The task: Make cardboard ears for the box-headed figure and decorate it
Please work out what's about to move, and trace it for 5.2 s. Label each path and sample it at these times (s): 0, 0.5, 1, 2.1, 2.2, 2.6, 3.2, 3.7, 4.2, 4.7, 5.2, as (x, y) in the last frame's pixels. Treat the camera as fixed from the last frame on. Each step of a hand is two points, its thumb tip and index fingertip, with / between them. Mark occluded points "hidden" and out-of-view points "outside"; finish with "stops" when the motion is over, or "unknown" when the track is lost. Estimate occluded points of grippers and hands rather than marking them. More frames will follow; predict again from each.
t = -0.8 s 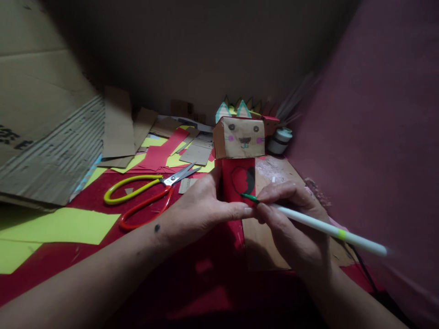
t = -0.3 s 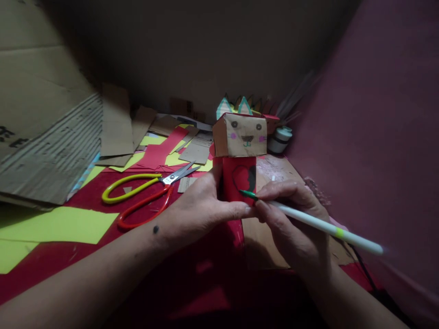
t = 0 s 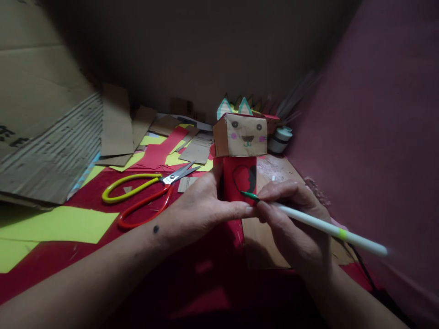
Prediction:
white marker with green tip: (314, 222) (320, 223) (318, 222) (321, 223) (324, 223) (324, 222) (323, 222) (322, 223) (319, 223) (317, 224) (322, 223)
right hand: (255, 203)/(260, 205) (260, 204)/(265, 207) (259, 203)/(264, 204) (263, 201)/(269, 201) (266, 200)/(272, 199) (267, 199)/(271, 199) (268, 199)/(273, 198) (265, 199)/(269, 198) (260, 201)/(265, 202) (257, 203)/(262, 202) (264, 198)/(271, 197)

